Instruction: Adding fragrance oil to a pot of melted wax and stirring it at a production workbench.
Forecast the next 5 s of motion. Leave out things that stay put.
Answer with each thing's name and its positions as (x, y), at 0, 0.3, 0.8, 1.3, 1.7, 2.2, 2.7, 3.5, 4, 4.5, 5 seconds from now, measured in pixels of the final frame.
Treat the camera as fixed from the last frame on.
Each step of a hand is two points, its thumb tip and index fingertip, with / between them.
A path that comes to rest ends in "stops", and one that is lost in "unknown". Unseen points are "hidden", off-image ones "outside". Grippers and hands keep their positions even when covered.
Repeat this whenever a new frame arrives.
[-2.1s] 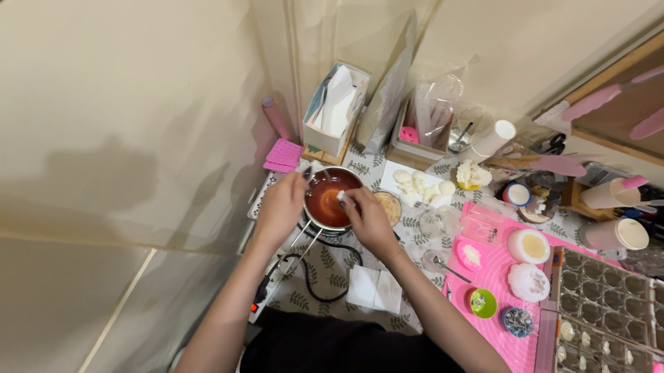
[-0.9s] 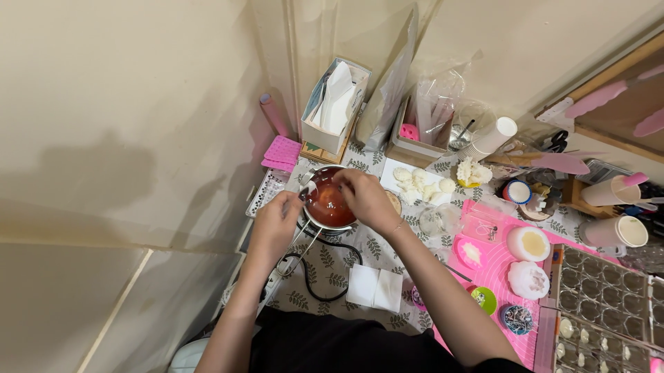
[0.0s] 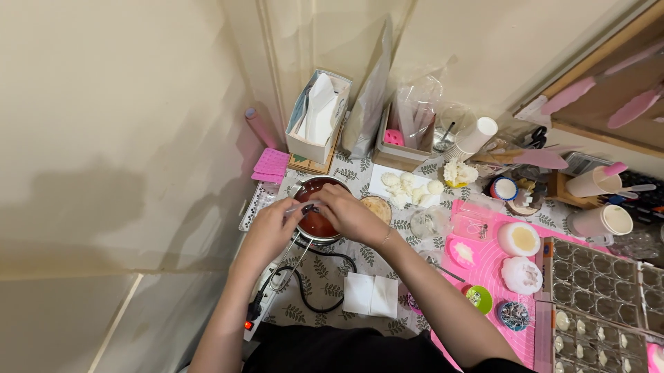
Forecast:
small white wax candle piece with wick: (307, 206) (308, 202) (309, 193) (309, 189) (312, 192) (314, 191) (314, 193) (318, 190) (316, 194) stops
left hand: (303, 213)/(299, 207) (304, 206)/(302, 205) (297, 198)/(292, 198) (295, 192)/(309, 203) (301, 199)/(298, 197) (307, 203)/(308, 198) (304, 198)/(305, 203) (313, 200)/(308, 198) (303, 202)/(320, 208) (309, 200)/(314, 207) (306, 200)/(319, 208)
right hand: (319, 211)/(313, 202) (318, 205)/(315, 197) (325, 195)/(323, 185) (327, 184)/(320, 191) (325, 198)/(320, 190) (328, 190)/(324, 194) (327, 191)/(323, 194) (329, 194)/(324, 192) (329, 194)/(322, 204) (326, 203)/(323, 200) (328, 194)/(320, 204)

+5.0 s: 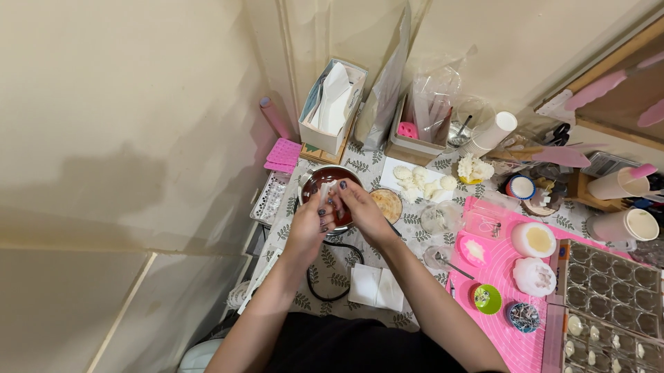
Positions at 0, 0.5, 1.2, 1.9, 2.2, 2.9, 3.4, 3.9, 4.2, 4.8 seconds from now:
small white wax candle piece with wick: (327, 189) (330, 184) (340, 185) (338, 178) (337, 180) (326, 187) (327, 190) (327, 187) (323, 181) (329, 188)
left hand: (318, 192)/(331, 200) (321, 188)/(326, 195) (328, 186)/(337, 186) (330, 186)/(339, 183) (327, 185)/(340, 186) (309, 191)/(313, 189) (309, 186)/(308, 183) (317, 192)/(320, 197) (317, 183)/(330, 195) (316, 192)/(334, 193)
right hand: (341, 186)/(332, 196) (336, 189)/(333, 184) (352, 181)/(350, 173) (351, 180)/(347, 174) (351, 177)/(345, 174) (350, 181)/(346, 187) (338, 203)/(334, 191) (335, 192)/(330, 184) (335, 182)/(327, 189) (346, 182)/(341, 186)

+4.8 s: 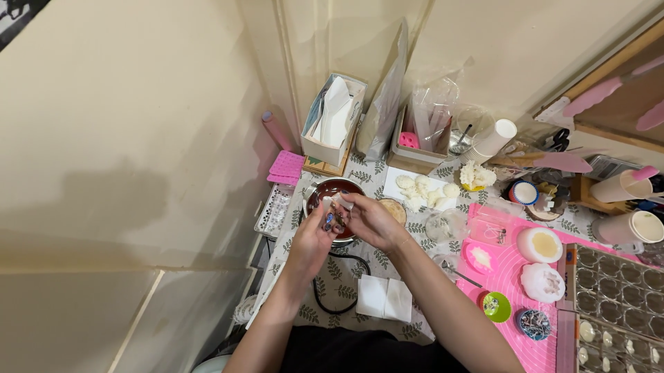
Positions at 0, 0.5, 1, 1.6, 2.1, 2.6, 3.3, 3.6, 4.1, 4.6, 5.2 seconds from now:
small white wax candle piece with wick: (330, 200) (327, 207) (328, 204) (328, 204) (326, 205) (302, 201) (301, 195) (296, 194) (318, 199) (335, 201) (336, 207)
left hand: (317, 205)/(334, 205) (315, 209)/(332, 206) (316, 209)/(331, 201) (318, 205)/(337, 199) (316, 208)/(334, 200) (292, 203)/(303, 212) (297, 198)/(305, 209) (290, 195)/(301, 207) (305, 200)/(321, 211) (326, 205)/(324, 209) (329, 209)/(328, 207)
right hand: (346, 194)/(341, 198) (343, 198)/(335, 204) (345, 195)/(340, 207) (352, 197)/(345, 201) (355, 197)/(344, 198) (366, 190)/(361, 198) (325, 222)/(325, 214) (326, 230)/(322, 219) (350, 191)/(352, 190) (341, 206)/(341, 197) (345, 211)/(343, 203)

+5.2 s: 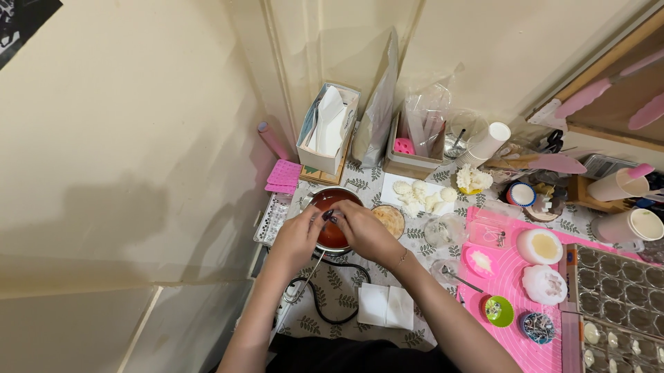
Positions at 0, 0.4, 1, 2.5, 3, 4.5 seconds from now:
left hand: (321, 217)/(320, 215) (323, 215)/(317, 218) (323, 210)/(316, 217) (327, 205)/(322, 213) stops

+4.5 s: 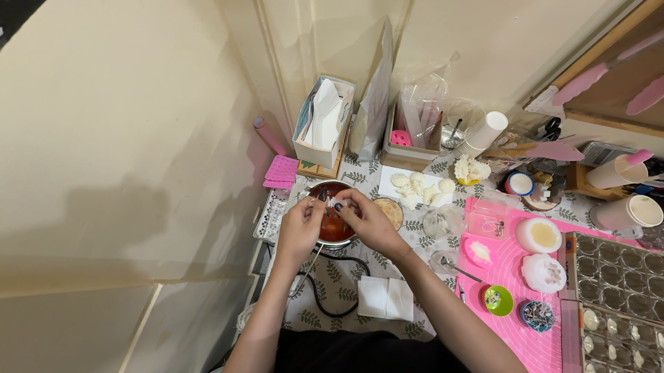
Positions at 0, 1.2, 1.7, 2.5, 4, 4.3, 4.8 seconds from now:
left hand: (322, 197)/(324, 209) (319, 197)/(320, 218) (308, 195)/(321, 204) (325, 197)/(328, 206) (318, 194)/(321, 215) stops

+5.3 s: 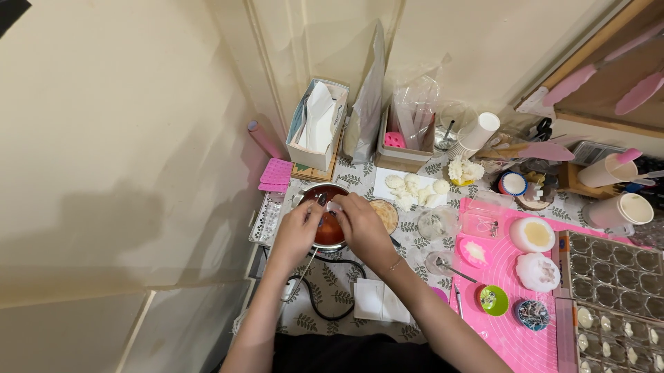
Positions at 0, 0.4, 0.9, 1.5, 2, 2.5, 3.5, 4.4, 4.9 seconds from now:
small white wax candle piece with wick: (331, 206) (331, 206) (335, 204) (332, 200) (327, 206) (349, 197) hidden hidden hidden
folded white paper towel: (382, 300) (382, 300) (382, 300) (382, 300) (382, 300) (382, 300) (382, 300) (383, 301) (392, 311)
left hand: (318, 203)/(320, 213) (322, 201)/(323, 203) (323, 201)/(331, 212) (319, 201)/(325, 215) (312, 207)/(313, 214) (311, 210)/(311, 203) (291, 232)/(294, 229) (367, 297)/(353, 286) (392, 297)/(380, 278)
right hand: (337, 211)/(336, 201) (339, 210)/(336, 210) (346, 207)/(338, 210) (340, 204)/(334, 199) (357, 205)/(356, 202) (347, 187)/(349, 184) (341, 202)/(340, 196) (394, 309)/(413, 304) (403, 316)/(396, 304)

